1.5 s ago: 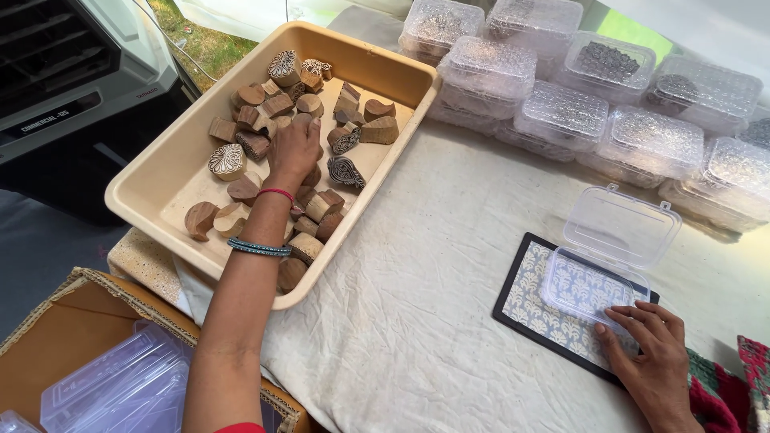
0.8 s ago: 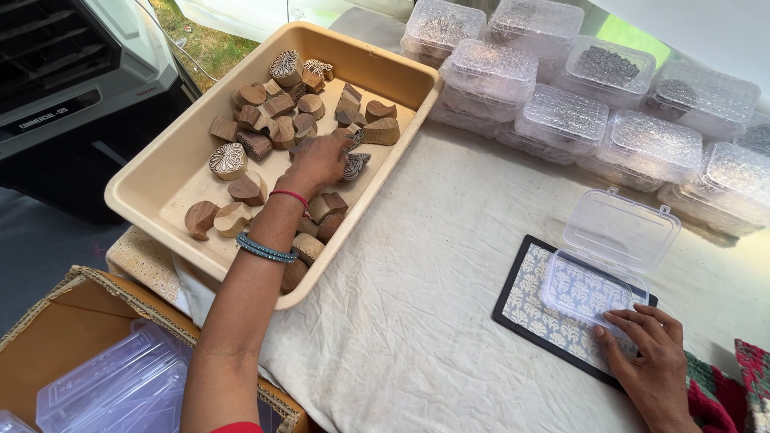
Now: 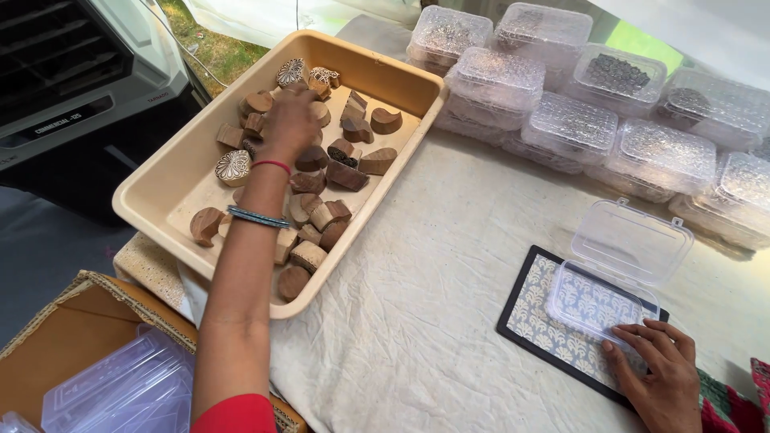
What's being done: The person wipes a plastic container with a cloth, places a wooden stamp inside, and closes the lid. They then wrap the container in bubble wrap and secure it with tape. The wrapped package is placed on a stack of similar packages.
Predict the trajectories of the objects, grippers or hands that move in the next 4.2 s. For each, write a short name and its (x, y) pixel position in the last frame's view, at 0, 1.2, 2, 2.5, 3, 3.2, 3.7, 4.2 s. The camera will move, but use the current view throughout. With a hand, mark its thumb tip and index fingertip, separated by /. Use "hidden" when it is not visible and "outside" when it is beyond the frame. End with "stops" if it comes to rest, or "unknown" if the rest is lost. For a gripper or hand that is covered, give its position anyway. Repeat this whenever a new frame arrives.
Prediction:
wooden stamp with carved peacock pattern: hidden hidden hidden hidden (398, 108) (572, 263) (650, 409) (655, 390)
red and green knitted cloth: (734, 405) (734, 405) (734, 405) (734, 405) (734, 405) (710, 406) (643, 370) (595, 378)
oval wooden stamp with fine white carving: hidden (289, 115) (293, 118) (303, 126) (303, 126) (303, 126) hidden hidden
left hand: (315, 120)/(313, 100) (306, 148)/(291, 122) (304, 150)/(300, 125) (302, 154)/(286, 140) (389, 94)/(427, 97) (560, 209)/(609, 239) (655, 362)/(685, 386) (633, 352)/(665, 382)
right hand: (608, 351)/(615, 334) (605, 349)/(611, 330) (599, 347)/(607, 329) (594, 345)/(608, 321) (619, 358)/(658, 328) (709, 417)/(768, 380) (706, 432)/(727, 423) outside/(670, 422)

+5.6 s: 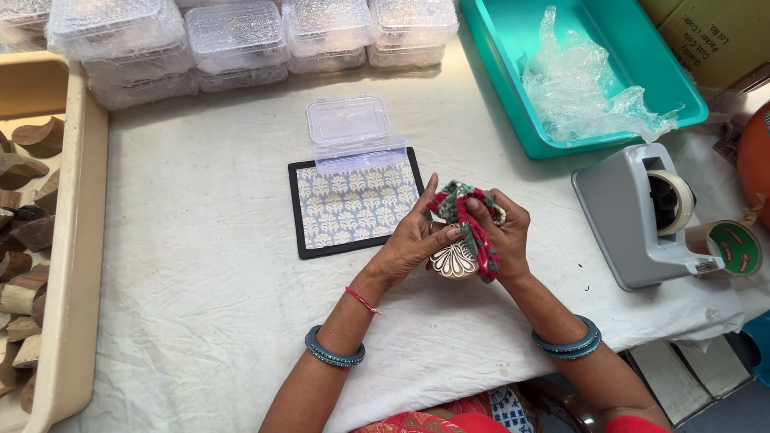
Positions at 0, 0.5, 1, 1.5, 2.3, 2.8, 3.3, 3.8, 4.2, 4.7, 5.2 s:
wooden stamp with carved peacock pattern: (454, 255) (446, 207) (431, 199) (411, 191) (439, 212) (406, 195) (446, 197) (442, 198) (412, 201) (415, 191) (378, 190)
clear hinged plastic container: (359, 147) (359, 147) (359, 147) (359, 147) (359, 147) (359, 147) (359, 147) (359, 147) (359, 147) (357, 155) (361, 185)
red and green knitted cloth: (469, 219) (468, 209) (457, 212) (460, 227) (492, 212) (445, 249) (468, 218) (484, 224) (513, 196) stops
left hand: (456, 232)/(433, 179) (439, 207)/(431, 199) (431, 201)/(421, 188) (401, 192)/(390, 188) (438, 213)/(432, 195) (404, 197)/(394, 180) (439, 205)/(431, 188) (451, 218)/(426, 178) (423, 222)/(395, 178) (349, 189)/(336, 143) (343, 230)/(347, 217)
right hand: (471, 202)/(467, 213) (470, 215)/(471, 188) (458, 215)/(460, 191) (459, 241)/(455, 223) (513, 187)/(499, 182) (456, 247)/(445, 229) (459, 220)/(468, 192) (476, 210)/(474, 201) (429, 247)/(426, 173) (415, 224)/(419, 153) (392, 205)/(356, 164)

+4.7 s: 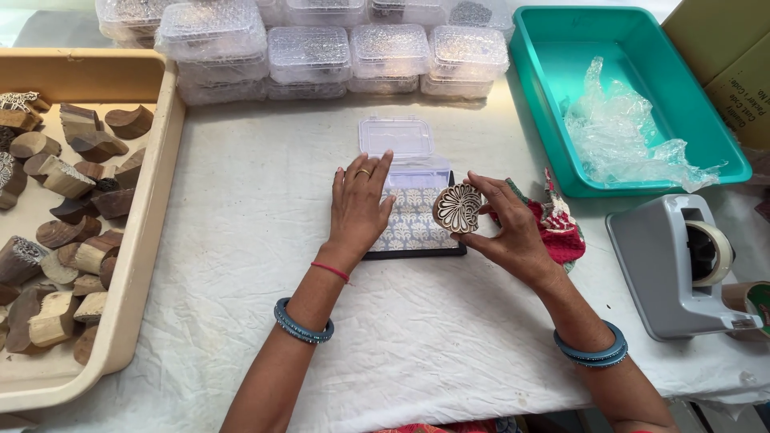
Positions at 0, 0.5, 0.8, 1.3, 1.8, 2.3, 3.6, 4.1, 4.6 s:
wooden stamp with carved peacock pattern: (457, 208) (422, 203) (408, 212) (405, 209) (405, 206) (405, 205) (398, 194) stops
clear hinged plastic container: (405, 168) (406, 197) (405, 199) (402, 198) stops
left hand: (392, 199)/(387, 156) (381, 238)/(387, 226) (379, 239)/(385, 228) (388, 242)/(382, 224) (381, 242)/(376, 218) (380, 242)/(376, 220) (379, 241)/(352, 185) (383, 249)/(372, 195) (389, 244)/(365, 198)
right hand: (454, 240)/(468, 173) (433, 219)/(406, 176) (433, 202)/(413, 186) (415, 216)/(406, 184) (425, 220)/(417, 183) (422, 221)/(416, 187) (460, 137)/(444, 140) (422, 241)/(415, 219) (422, 234)/(414, 197)

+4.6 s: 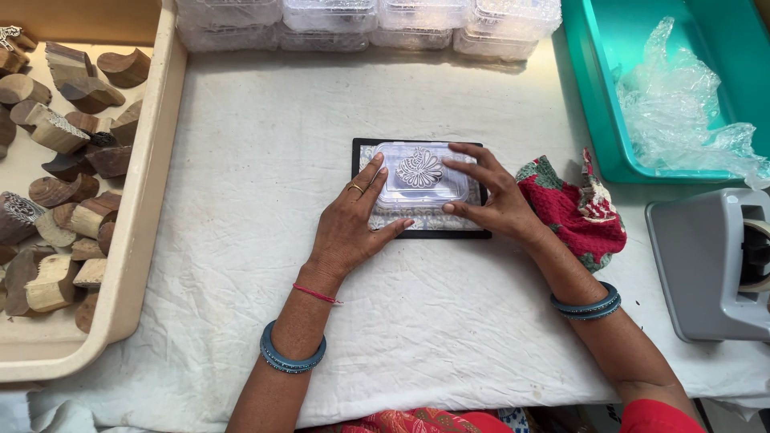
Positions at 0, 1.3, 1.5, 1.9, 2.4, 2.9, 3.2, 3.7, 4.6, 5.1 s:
large bubble wrap sheet: (683, 123) (683, 123) (683, 123) (683, 123) (680, 119) outside (644, 150) (622, 160) (589, 169) (394, 241)
crumpled bubble wrap sheet: hidden hidden hidden hidden (678, 86) (678, 86) (678, 86) (678, 86) (703, 112) (716, 113)
left hand: (407, 221)/(384, 169) (399, 205)/(381, 168) (385, 174)/(369, 143) (385, 169)/(375, 135) (382, 170)/(369, 140) (561, 175)/(547, 120) (603, 152)/(559, 113) (564, 169)/(554, 147) (528, 183)/(535, 184) (314, 243)/(338, 242)
right hand: (443, 214)/(438, 172) (440, 211)/(446, 152) (441, 215)/(452, 146) (444, 208)/(458, 149) (708, 165)/(712, 135) outside (586, 224)/(599, 205) (609, 213)/(588, 198) (644, 141)/(638, 118) (624, 123)/(627, 92)

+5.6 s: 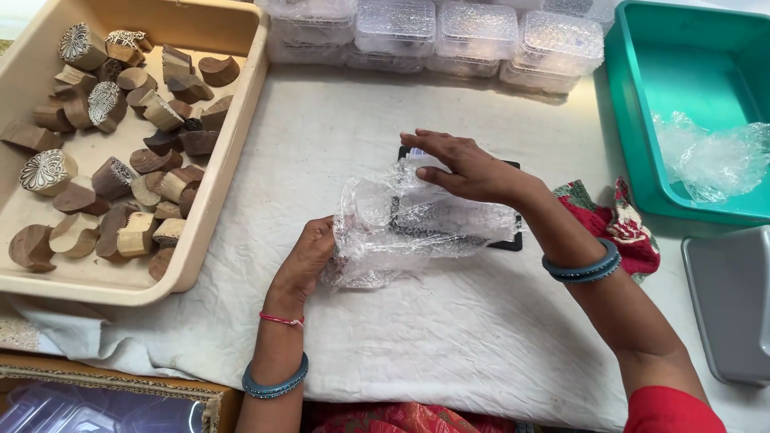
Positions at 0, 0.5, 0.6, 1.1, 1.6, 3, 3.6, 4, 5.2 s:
large bubble wrap sheet: (409, 235) (410, 202) (421, 211) (416, 209) (429, 212) (461, 188) (462, 167) stops
left hand: (351, 225)/(365, 229) (347, 208)/(340, 193) (336, 203)/(337, 201) (326, 199)/(337, 221) (331, 199)/(346, 206) (399, 191)/(383, 159) (382, 193)/(388, 192) (376, 194)/(374, 153) (337, 182)/(341, 181)
right hand: (418, 177)/(405, 139) (456, 156)/(465, 152) (479, 145)/(490, 142) (492, 132)/(502, 107) (508, 182)/(515, 167) (410, 140)/(420, 108) (430, 86)/(450, 96) (434, 92)/(447, 87) (436, 170)/(436, 136)

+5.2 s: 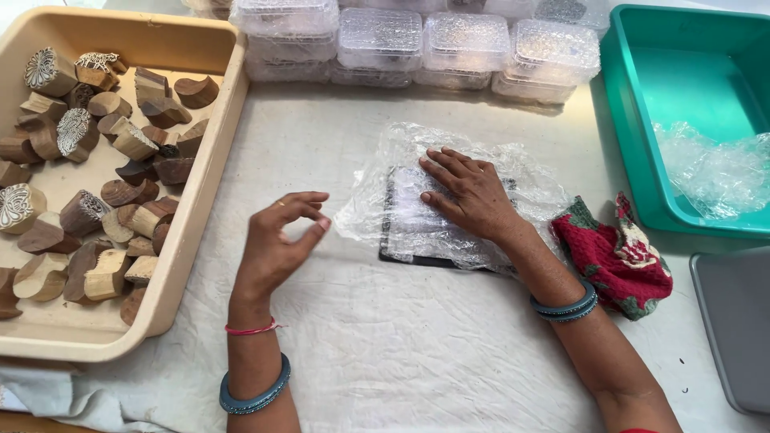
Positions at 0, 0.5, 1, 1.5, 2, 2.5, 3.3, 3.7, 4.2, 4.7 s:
clear hinged plastic container: (427, 202) (427, 202) (427, 202) (427, 202) (427, 202) (427, 202) (427, 202) (427, 202) (427, 202) (452, 207)
large bubble wrap sheet: (451, 198) (465, 201) (448, 204) (454, 199) (456, 208) (436, 204) (424, 200) (441, 207) (450, 208) (449, 210)
left hand: (319, 219)/(323, 215) (374, 171)/(357, 148) (354, 186)/(347, 155) (475, 210)/(444, 150) (470, 214)/(437, 155) (469, 208)/(433, 153) (466, 204)/(428, 151) (422, 180)/(415, 146) (381, 163)/(363, 140) (448, 248)/(444, 176)
right hand: (425, 197)/(424, 160) (440, 187)/(439, 155) (486, 151)/(479, 136) (475, 166)/(467, 142) (540, 167)/(554, 149) (416, 144)/(422, 143) (425, 125)/(419, 99) (452, 209)/(468, 161) (449, 250)/(481, 168) (453, 264)/(483, 176)

